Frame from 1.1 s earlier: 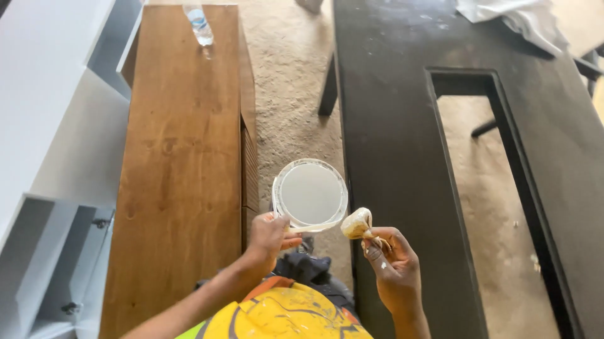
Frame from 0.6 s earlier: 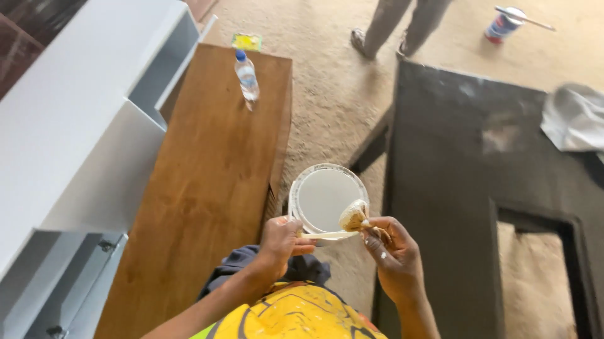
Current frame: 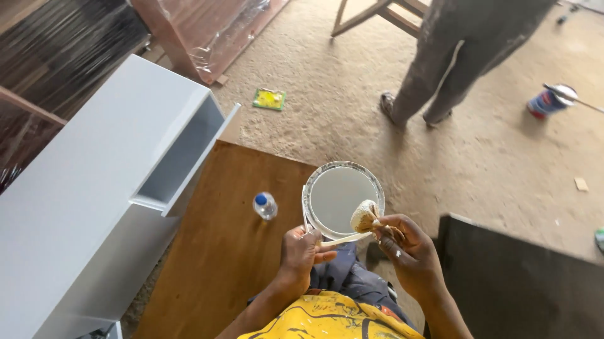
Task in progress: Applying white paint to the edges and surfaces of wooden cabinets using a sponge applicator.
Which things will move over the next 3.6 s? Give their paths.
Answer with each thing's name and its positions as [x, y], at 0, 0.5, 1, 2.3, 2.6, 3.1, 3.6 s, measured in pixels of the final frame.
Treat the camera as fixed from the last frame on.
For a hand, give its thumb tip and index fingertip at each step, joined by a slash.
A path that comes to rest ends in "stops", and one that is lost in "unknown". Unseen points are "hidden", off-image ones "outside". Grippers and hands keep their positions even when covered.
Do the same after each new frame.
white paint bucket: [343, 201] [339, 92] [310, 11] outside outside outside outside
paint-stained sponge applicator: [365, 218] [378, 87] outside outside outside outside outside
left hand: [320, 229]/[327, 223] [332, 112]/[327, 119] [307, 22]/[302, 40] outside outside outside outside
right hand: [377, 238]/[376, 225] [393, 93]/[389, 86] outside outside outside outside outside

